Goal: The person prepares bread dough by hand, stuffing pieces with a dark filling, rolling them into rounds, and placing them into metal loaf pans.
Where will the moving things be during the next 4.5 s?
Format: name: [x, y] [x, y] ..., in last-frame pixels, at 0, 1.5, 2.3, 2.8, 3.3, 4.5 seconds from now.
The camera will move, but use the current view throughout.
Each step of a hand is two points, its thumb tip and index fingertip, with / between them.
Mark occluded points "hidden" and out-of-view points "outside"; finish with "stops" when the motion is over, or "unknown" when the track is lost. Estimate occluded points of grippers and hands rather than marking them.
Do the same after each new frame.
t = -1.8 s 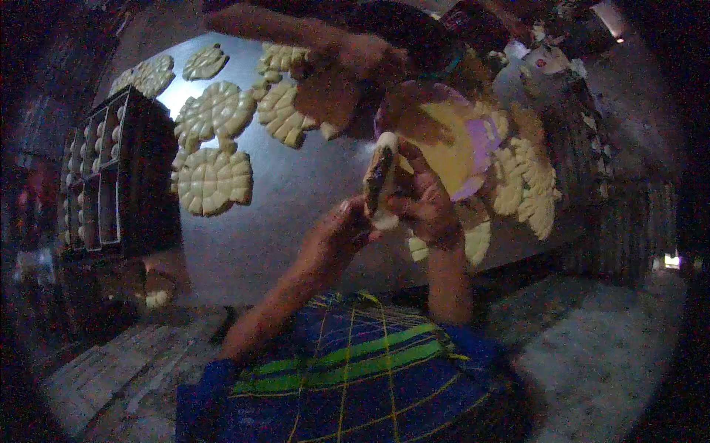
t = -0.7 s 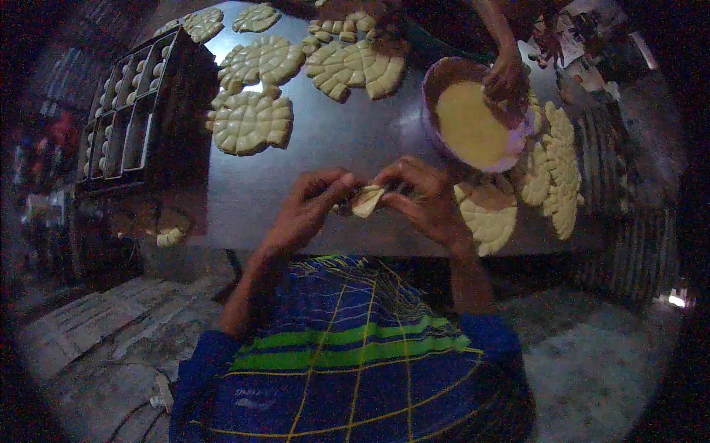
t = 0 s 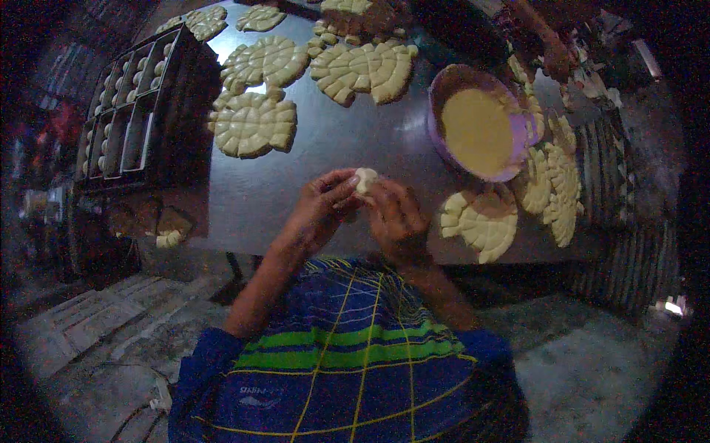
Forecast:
dough piece with dark filling: [365, 181] [372, 205] [350, 207] [334, 195] [326, 196] [326, 196]
left hand: [350, 174]/[357, 172] [369, 209]/[368, 204] [348, 215]/[332, 156] [278, 205]/[272, 183] [276, 202]/[272, 185] [384, 216]/[382, 201]
right hand: [370, 201]/[369, 182] [375, 204]/[375, 197] [367, 207]/[360, 194] [343, 204]/[340, 193] [348, 213]/[341, 193] [402, 216]/[401, 204]

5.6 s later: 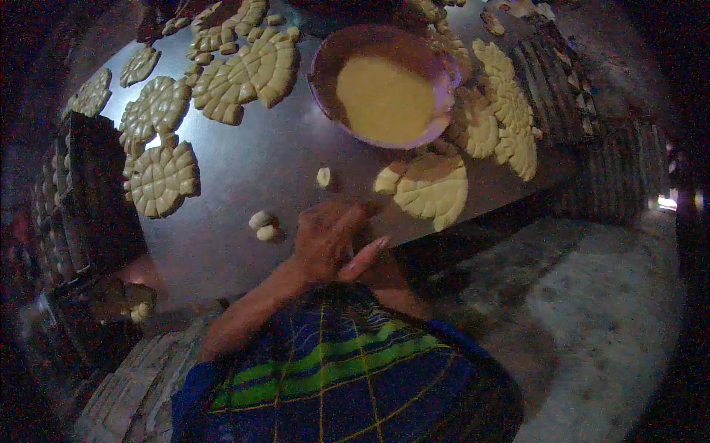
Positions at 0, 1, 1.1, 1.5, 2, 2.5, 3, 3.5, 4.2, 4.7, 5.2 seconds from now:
dough piece with yellow filling: hidden [399, 136] [398, 136] [386, 126] [295, 186] [261, 201] [262, 241] [239, 221] [249, 217] [260, 226] [261, 228]
left hand: [377, 242]/[373, 208] [272, 219]/[276, 216] [275, 218]/[279, 216] [294, 213]/[301, 208] [296, 200]/[310, 198] [262, 192]/[269, 186] [266, 219]/[274, 209] [251, 206]/[263, 191] [270, 206]/[273, 192] [272, 208]/[283, 202] [275, 213]/[279, 213]
right hand: [372, 222]/[367, 202] [405, 140]/[399, 136] [404, 141]/[398, 136] [397, 139]/[382, 118] [323, 193]/[315, 142] [309, 209]/[293, 189] [305, 214]/[292, 208] [274, 225]/[255, 207] [285, 205]/[281, 195] [301, 210]/[283, 208] [287, 208]/[287, 204]

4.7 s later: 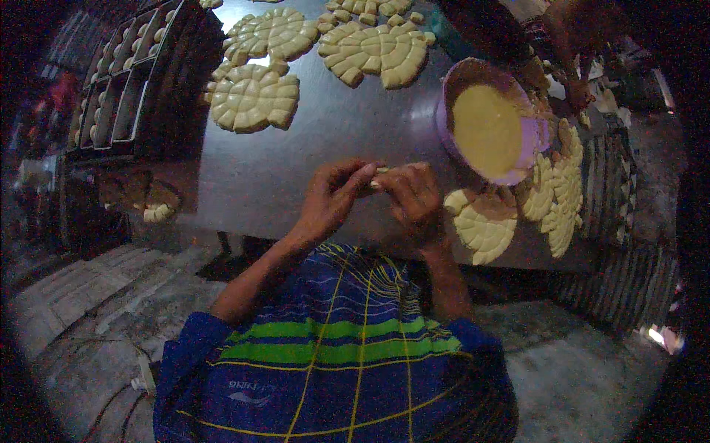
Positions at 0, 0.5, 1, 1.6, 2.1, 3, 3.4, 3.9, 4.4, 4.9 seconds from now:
dough piece with yellow filling: [377, 177] [372, 180] [354, 178] [358, 195] stops
dough piece with dark filling: [409, 171] [409, 171] [409, 171] [409, 171] [409, 171] [458, 95] [452, 35] [468, 46] [425, 68] [385, 152]
left hand: [375, 170]/[380, 171] [371, 177]/[368, 179] [360, 174]/[345, 125] [294, 163]/[291, 139] [334, 175]/[335, 158] [409, 128]/[419, 125] [273, 157]/[276, 153] [278, 154]/[281, 150] [358, 122]/[380, 131] [351, 147]/[365, 149]
right hand: [391, 186]/[381, 176] [381, 178]/[381, 175] [367, 169]/[372, 152] [373, 209]/[365, 199] [408, 173]/[417, 167] [475, 111]/[466, 101] [455, 42]/[446, 33] [466, 49]/[456, 44] [430, 78]/[427, 48] [410, 162]/[413, 138]

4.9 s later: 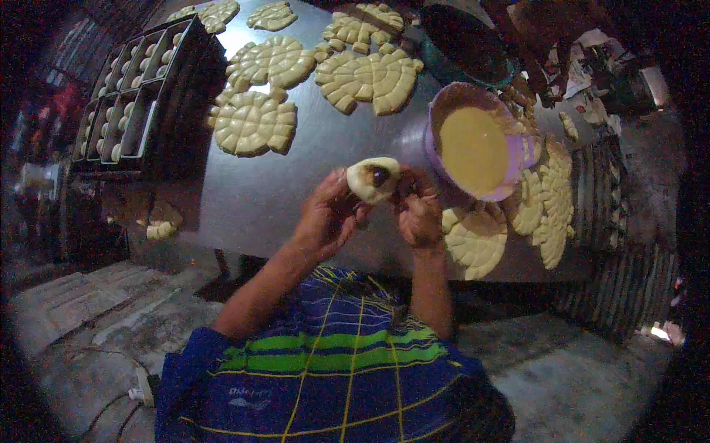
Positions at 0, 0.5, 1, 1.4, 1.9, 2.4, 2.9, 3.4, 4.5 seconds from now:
dough piece with dark filling: [374, 179] [369, 217] [359, 198] [360, 197] [354, 197] [368, 201] [358, 194] [355, 200] [344, 201]
left hand: [344, 175]/[357, 176] [363, 215]/[364, 213] [349, 195]/[358, 190] [352, 206]/[357, 188] [350, 194]/[354, 186] [362, 201]/[366, 198] [357, 194]/[356, 176] [338, 194]/[329, 155] [338, 200]/[343, 195]
right hand: [398, 187]/[401, 165] [383, 218]/[381, 200] [363, 214]/[361, 193] [361, 204]/[367, 188] [364, 207]/[366, 193] [372, 201]/[380, 183] [370, 193]/[367, 189] [370, 205]/[361, 192] [432, 227]/[433, 215]

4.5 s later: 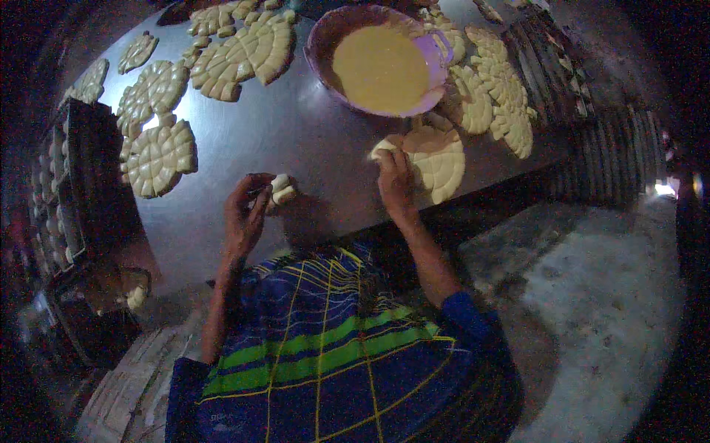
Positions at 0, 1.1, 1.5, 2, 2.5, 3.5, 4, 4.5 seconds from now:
dough piece with yellow filling: [384, 148] [391, 102] [395, 78] [400, 107] [320, 138] [291, 180] [273, 188] [265, 163]
left hand: [268, 187]/[271, 179] [337, 211]/[327, 178] [267, 174]/[274, 174] [252, 183]/[259, 182] [317, 164]/[326, 161] [297, 182]/[297, 172] [280, 162]/[297, 164] [275, 164]/[281, 148]
right hand: [384, 166]/[379, 155] [326, 201]/[319, 190] [401, 89]/[399, 80] [400, 113]/[390, 108] [338, 154]/[327, 115] [318, 175]/[306, 158] [306, 175]/[298, 165] [298, 159]/[292, 143]

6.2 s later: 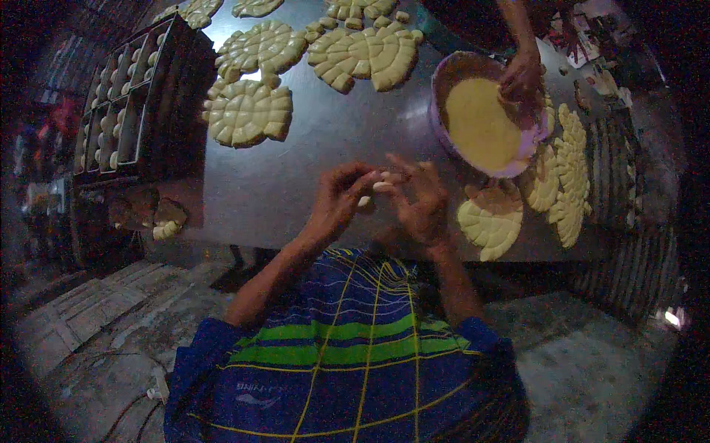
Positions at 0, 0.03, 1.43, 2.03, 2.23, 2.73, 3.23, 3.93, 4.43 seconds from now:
small pale dough piece: hidden hidden [434, 205] [429, 204] [421, 198] [498, 119] [561, 46] [447, 49] [467, 30]
left hand: [376, 174]/[381, 176] [377, 175]/[381, 177] [298, 158]/[294, 141] [324, 170]/[323, 159] [357, 163]/[358, 152] [440, 208]/[439, 177] [329, 167]/[331, 161] [282, 163]/[284, 161] [295, 144]/[297, 142]
right hand: [385, 188]/[387, 168] [385, 187]/[388, 167] [393, 194]/[382, 184] [443, 212]/[433, 201] [430, 205]/[423, 194] [416, 181]/[416, 160] [558, 55]/[563, 38] [459, 54]/[443, 50] [472, 37]/[455, 24]

